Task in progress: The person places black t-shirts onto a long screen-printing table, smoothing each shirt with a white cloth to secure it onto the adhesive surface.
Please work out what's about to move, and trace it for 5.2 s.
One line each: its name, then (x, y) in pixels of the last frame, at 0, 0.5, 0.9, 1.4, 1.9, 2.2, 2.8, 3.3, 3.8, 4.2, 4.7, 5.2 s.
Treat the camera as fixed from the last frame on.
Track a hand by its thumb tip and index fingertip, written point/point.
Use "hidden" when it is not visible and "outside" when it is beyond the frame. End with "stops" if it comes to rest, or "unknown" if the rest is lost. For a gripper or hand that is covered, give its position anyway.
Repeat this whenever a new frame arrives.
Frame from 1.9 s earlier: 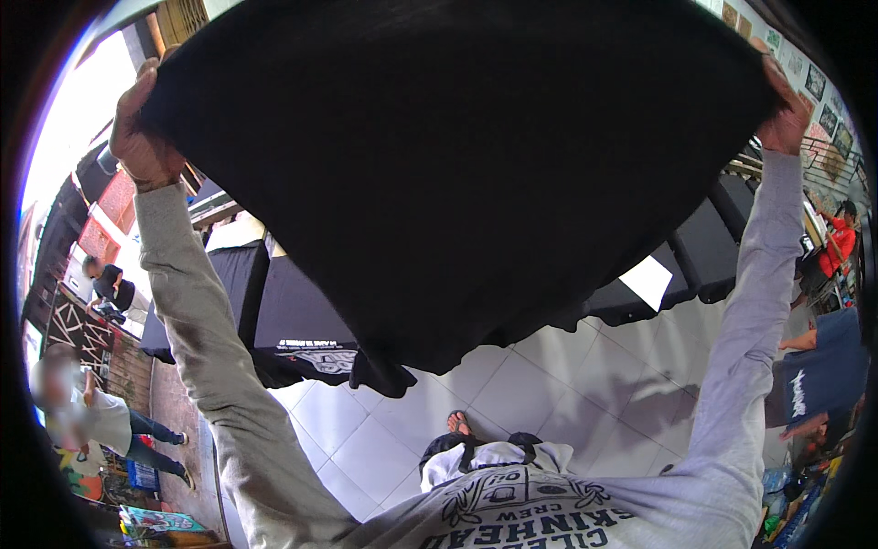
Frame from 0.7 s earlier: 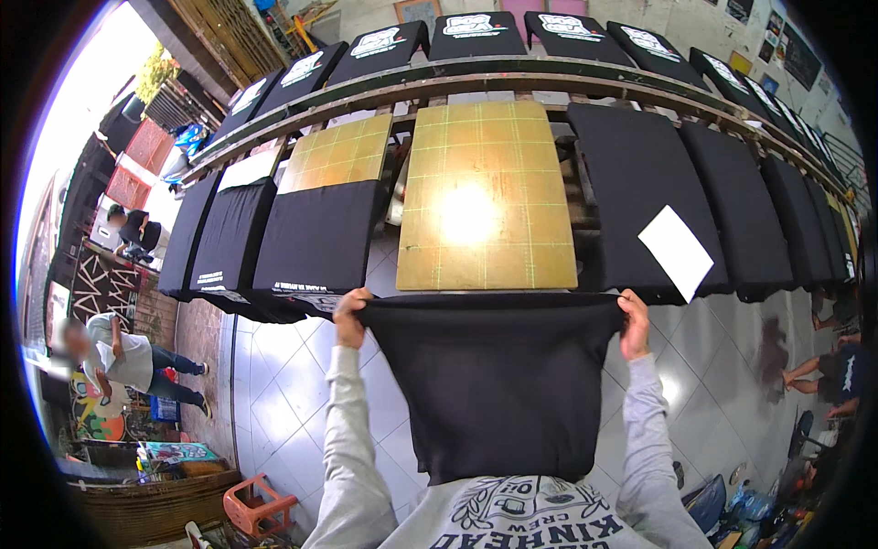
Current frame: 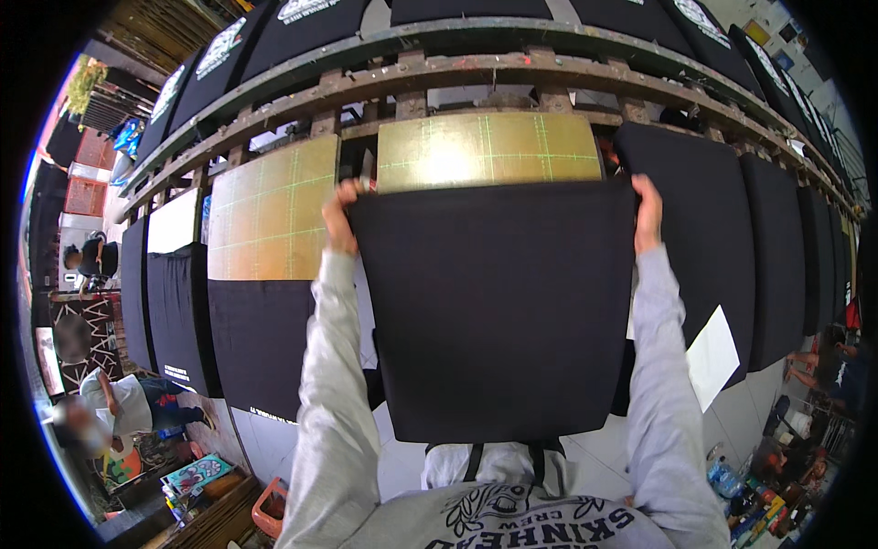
black t-shirt: (497, 309) (493, 269) (498, 285) (490, 280) (506, 276) (507, 286) (500, 282) (505, 275) (506, 287) (506, 296) (503, 313) (506, 316)
left hand: (347, 190)/(349, 196) (379, 99)/(370, 105) (371, 273)/(361, 262) (372, 392)/(385, 381) (373, 382)/(395, 372) (359, 402)/(368, 388) (383, 407)/(397, 392) (367, 396)/(376, 384) (375, 412)/(387, 400) (455, 435)/(456, 424) (452, 449)/(447, 461) (452, 455)/(454, 460)
right hand: (637, 179)/(636, 189) (603, 92)/(604, 98) (653, 211)/(640, 212) (614, 369)/(582, 368) (625, 374)/(610, 368) (639, 392)/(623, 376) (618, 394)/(601, 382) (633, 389)/(616, 377) (635, 392)/(616, 379) (582, 431)/(571, 412) (554, 450)/(556, 453) (553, 459)/(555, 455)

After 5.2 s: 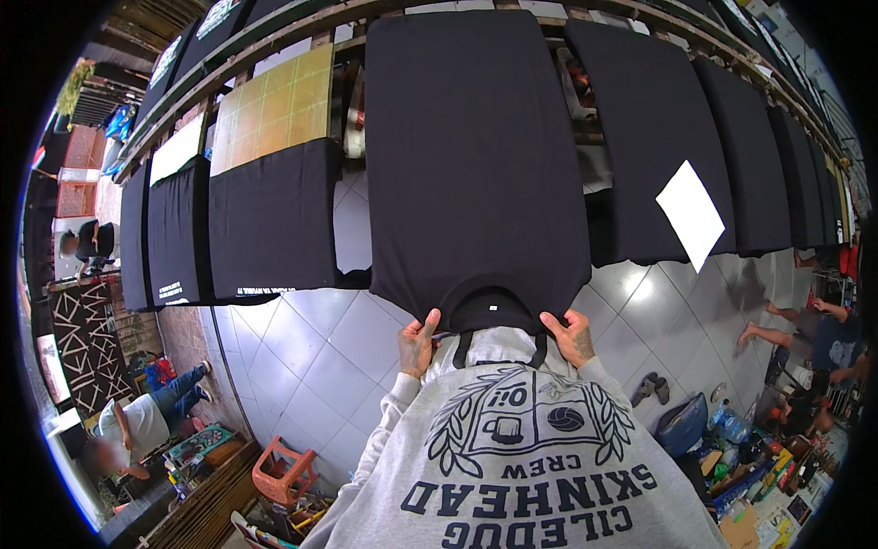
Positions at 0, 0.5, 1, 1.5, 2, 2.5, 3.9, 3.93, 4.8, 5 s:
black t-shirt: (475, 158) (472, 161) (473, 162) (464, 148) (477, 146) (470, 157) (465, 147) (464, 150) (463, 127) (466, 121)
left hand: (437, 310)/(440, 324) (437, 310)/(439, 329) (438, 310)/(441, 326) (421, 282)/(418, 272) (393, 325)/(390, 328) (370, 37)/(368, 32) (353, 88)/(374, 99) (356, 97)/(375, 106) (347, 55)/(355, 58) (377, 31)/(376, 30)
right hand: (545, 316)/(547, 317) (544, 316)/(548, 319) (541, 317)/(559, 329) (524, 279)/(535, 266) (592, 297)/(587, 298) (539, 20)/(532, 13) (566, 41)/(560, 44) (566, 49)/(558, 54) (550, 26)/(544, 27) (535, 22)/(533, 23)

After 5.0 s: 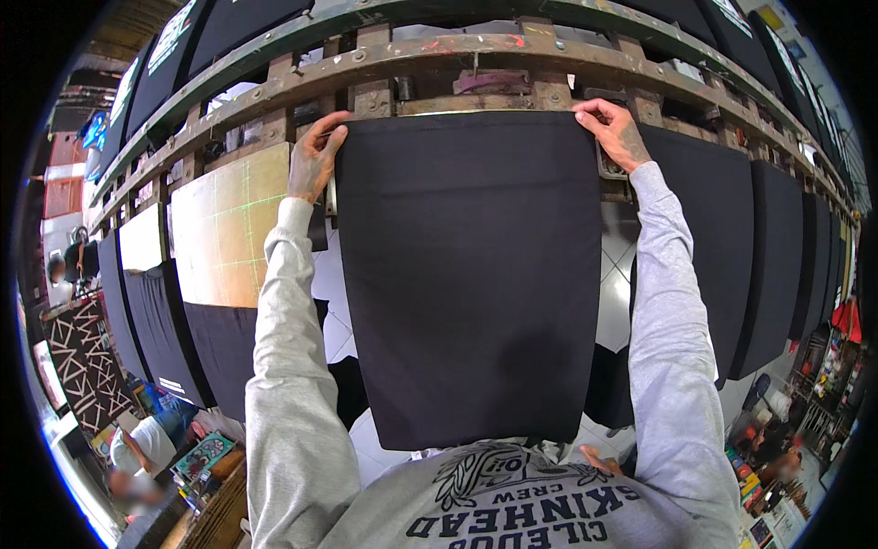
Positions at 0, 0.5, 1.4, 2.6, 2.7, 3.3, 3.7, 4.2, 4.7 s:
black t-shirt: (471, 274) (469, 272) (463, 299) stops
white smoothing cloth: hidden hidden (690, 368) (561, 257) (553, 222) (463, 404) (415, 323) (411, 423) (400, 329)
left hand: (346, 127)/(344, 114) (328, 121)/(328, 120) (401, 418)/(380, 387) (601, 259)/(575, 199) (585, 212)/(552, 154) (489, 410)/(436, 378) (445, 322)/(393, 271) (430, 436)/(411, 387) (427, 339)/(410, 277)
right hand: (579, 116)/(575, 110) (578, 99)/(576, 98) (674, 361)/(699, 346) (532, 279)/(536, 235) (526, 254)/(529, 209) (450, 422)/(426, 395) (395, 346)/(383, 302) (401, 408)/(402, 373) (383, 333)/(386, 294)

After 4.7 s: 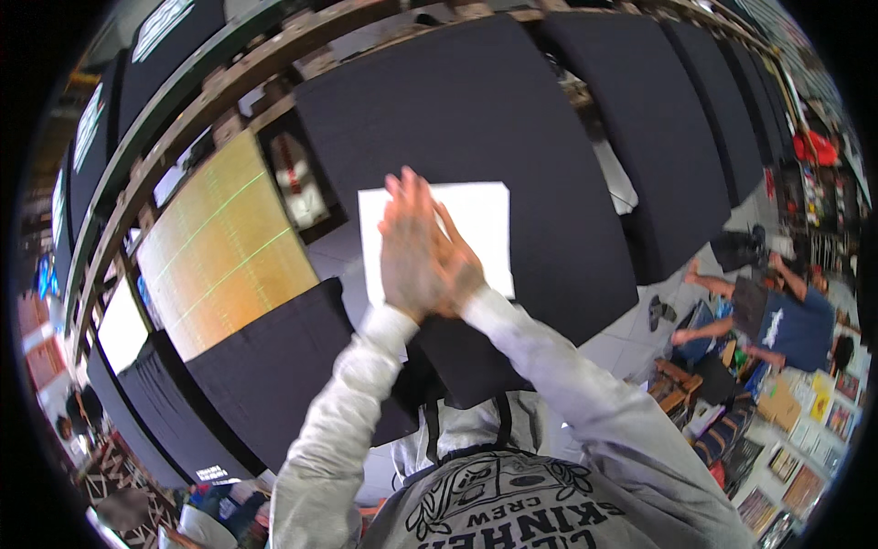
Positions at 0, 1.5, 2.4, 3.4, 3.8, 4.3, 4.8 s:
white smoothing cloth: (436, 243) (576, 212) stops
black t-shirt with white print: (274, 384) (274, 384) (295, 389) outside outside outside outside
left hand: (467, 247)/(427, 184) (598, 217)/(589, 167) (236, 446)/(238, 421) outside outside outside outside
right hand: (420, 253)/(409, 209) (529, 236)/(532, 183) (421, 431)/(421, 382) outside outside outside outside

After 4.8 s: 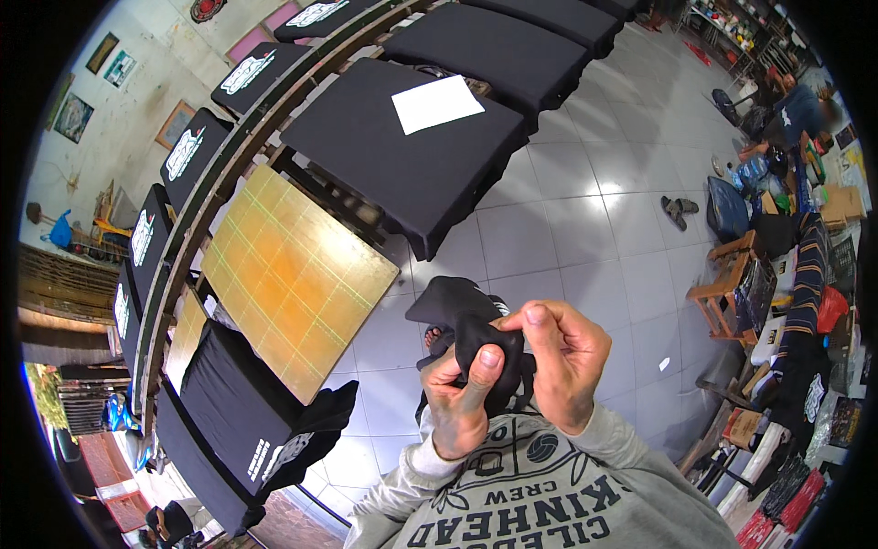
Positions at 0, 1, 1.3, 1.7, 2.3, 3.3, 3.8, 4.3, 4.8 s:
black t-shirt with white print: (469, 329) (480, 317) (481, 317) (492, 320) (471, 334) (467, 330) (453, 310) (391, 173) (360, 157)
left hand: (490, 350)/(505, 351) (498, 347)/(503, 354) (491, 346)/(499, 345) (507, 353)/(500, 340) (504, 360)/(502, 348) (509, 362)/(504, 344) (423, 242)/(446, 234) (214, 51)/(234, 24) (364, 226)/(234, 146)
right hand: (527, 318)/(513, 323) (518, 330)/(512, 319) (525, 326)/(512, 316) (519, 336)/(522, 319) (521, 341)/(517, 328) (515, 333)/(511, 329) (494, 379)/(546, 313) (466, 301)/(499, 251) outside

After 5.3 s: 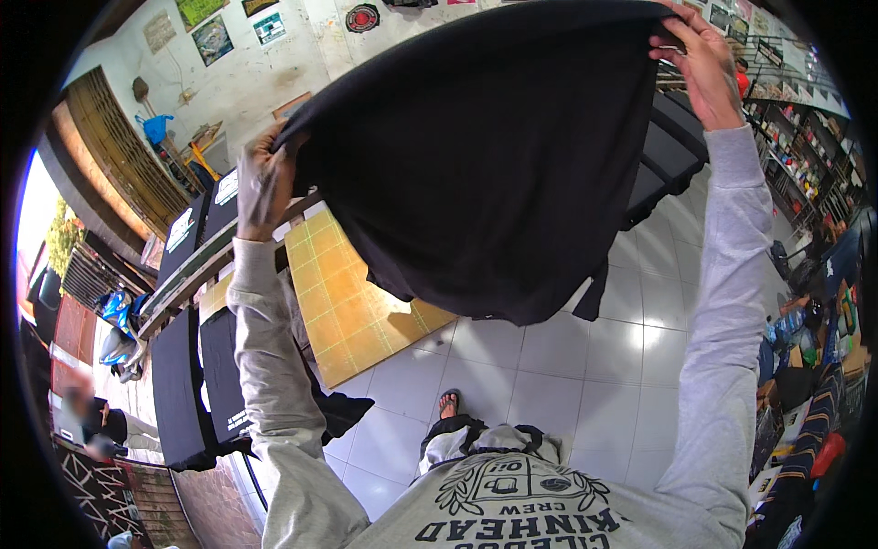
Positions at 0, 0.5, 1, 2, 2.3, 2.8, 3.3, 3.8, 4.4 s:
black t-shirt with white print: (487, 165) (412, 145) (386, 156) (297, 142) (342, 145) (259, 195) (360, 439) (413, 390) (381, 338)
left hand: (299, 127)/(303, 117) (159, 93)/(174, 79) (172, 198)/(120, 171) (100, 249)/(108, 233) (155, 256)/(174, 246) (64, 317)/(59, 275) (192, 511)/(195, 480) (313, 403)/(315, 404) (292, 350)/(293, 357)
right hand: (670, 20)/(658, 8) outside outside outside outside outside (689, 304)/(675, 267) (479, 305)/(479, 307) (442, 258)/(441, 259)

